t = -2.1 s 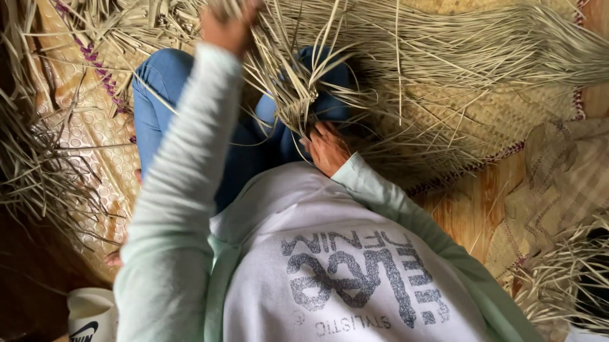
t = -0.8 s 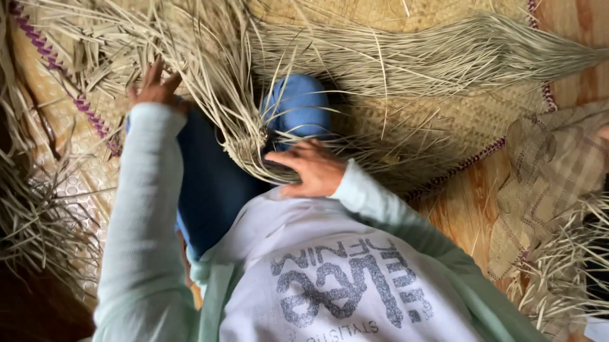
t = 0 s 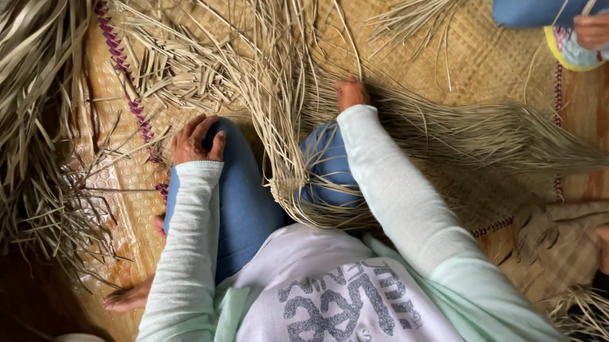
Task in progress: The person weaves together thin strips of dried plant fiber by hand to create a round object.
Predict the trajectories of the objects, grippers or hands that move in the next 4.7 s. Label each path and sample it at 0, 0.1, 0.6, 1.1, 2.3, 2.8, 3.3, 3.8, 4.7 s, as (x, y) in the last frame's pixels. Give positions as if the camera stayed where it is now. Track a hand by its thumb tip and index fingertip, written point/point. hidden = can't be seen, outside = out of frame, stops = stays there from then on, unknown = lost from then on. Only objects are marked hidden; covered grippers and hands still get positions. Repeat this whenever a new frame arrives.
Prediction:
single long dried fiber strip: hidden hidden hidden hidden (283, 93) (293, 86) (284, 71) (272, 71) (343, 132)
left hand: (224, 134)/(216, 118) (224, 134)/(216, 118) (223, 135)/(215, 119) (222, 133)/(215, 117) (275, 95)/(273, 91) (273, 80)/(264, 62) (230, 47)/(233, 50) (219, 53)/(223, 55) (216, 60)/(220, 60)
right hand: (339, 90)/(336, 90) (341, 90)/(340, 96) (347, 84)/(349, 85) (336, 88)/(336, 92) (296, 95)/(291, 98) (305, 88)/(302, 93) (326, 86)/(323, 94) (334, 84)/(332, 92) (385, 73)/(383, 80)

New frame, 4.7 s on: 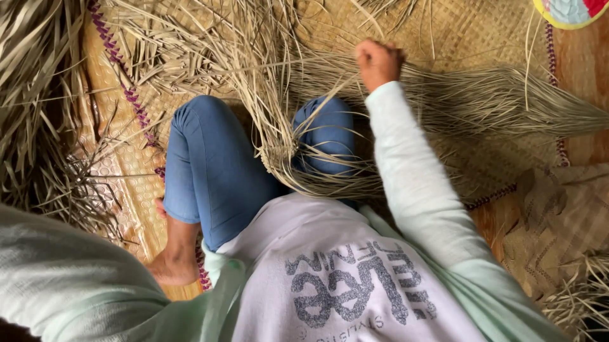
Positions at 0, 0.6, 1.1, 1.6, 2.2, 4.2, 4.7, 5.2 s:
single long dried fiber strip: (319, 106) (278, 67) (288, 59) (303, 74) (319, 91) hidden hidden (261, 92)
left hand: (184, 32)/(188, 33) (270, 62)/(271, 68) (288, 61)/(290, 76) (295, 63)/(300, 70) (188, 186)/(193, 185) unknown
right hand: (361, 53)/(360, 60) (292, 70)/(282, 57) (298, 50)/(296, 53) (280, 117)/(240, 102) outside unknown

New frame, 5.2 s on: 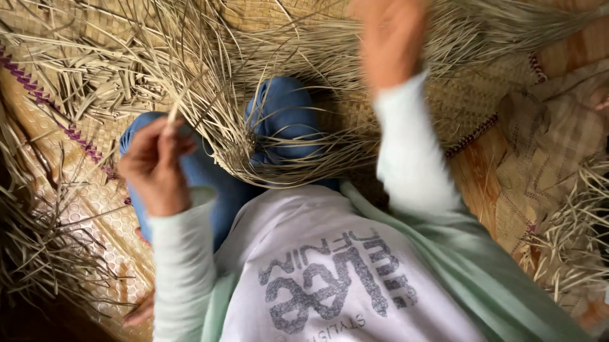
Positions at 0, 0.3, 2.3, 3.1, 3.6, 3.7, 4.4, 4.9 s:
partly woven fiber piece with long loose strands: (233, 152) (233, 152) (233, 152) (233, 152) (216, 155) (214, 159) (244, 150) (249, 153)
single long dried fiber strip: (177, 106) (253, 100) (173, 127) (223, 150) (121, 197) (118, 207) (174, 234) (169, 222)
left hand: (164, 131)/(164, 125) (244, 121)/(248, 123) (190, 139)/(197, 139) (170, 155)/(170, 145) (208, 147)/(205, 146) (220, 148)/(197, 160) (242, 162)/(238, 150) (241, 158)/(241, 164)

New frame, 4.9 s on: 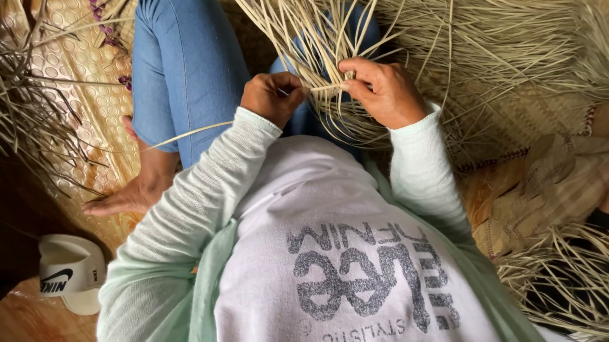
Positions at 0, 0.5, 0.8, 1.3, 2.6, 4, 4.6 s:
partly woven fiber piece with long loose strands: (328, 88) (330, 87) (326, 86) (341, 86) (339, 82) (338, 72) (355, 76)
single long dried fiber strip: (200, 130) (198, 124) (204, 126) (206, 128) (206, 128) (212, 120) (217, 120)
left hand: (307, 89)/(305, 95) (316, 90)/(314, 91) (309, 89)/(313, 88) (317, 90)/(318, 93) (326, 91)/(330, 94) (334, 93)/(335, 92) (328, 88)/(334, 92)
right hand: (343, 82)/(341, 66) (343, 81)/(356, 88) (341, 82)/(348, 81) (364, 75)/(354, 71) (340, 87)/(341, 84) (334, 80)/(335, 80) (341, 93)/(342, 95)

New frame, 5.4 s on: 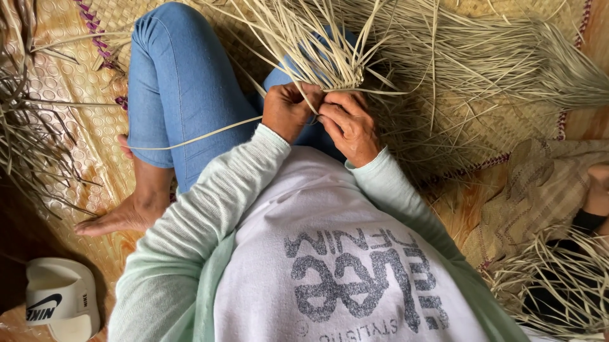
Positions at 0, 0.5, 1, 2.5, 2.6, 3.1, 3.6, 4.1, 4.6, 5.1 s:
right hand: (319, 111)/(318, 111) (333, 90)/(332, 90) (334, 85)/(331, 91) (319, 72)/(325, 71) (318, 72)/(324, 73) (319, 73)/(324, 72) (318, 108)/(317, 110) (346, 101)/(344, 99) (331, 107)/(334, 101) (329, 104)/(330, 102)

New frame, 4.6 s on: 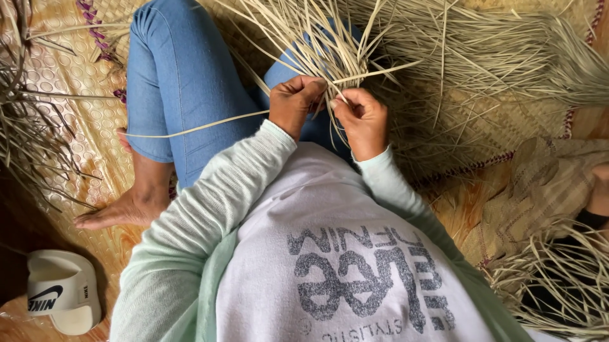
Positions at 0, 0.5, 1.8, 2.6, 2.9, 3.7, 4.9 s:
partly woven fiber piece with long loose strands: (343, 80) (343, 80) (339, 74) (345, 78) (346, 79) (347, 77) (337, 65)
right hand: (334, 101)/(338, 96) (332, 98)/(333, 96) (341, 75)/(330, 74) (331, 102)/(331, 97) (375, 86)/(376, 81) (343, 97)/(339, 93) (333, 71)/(328, 77)

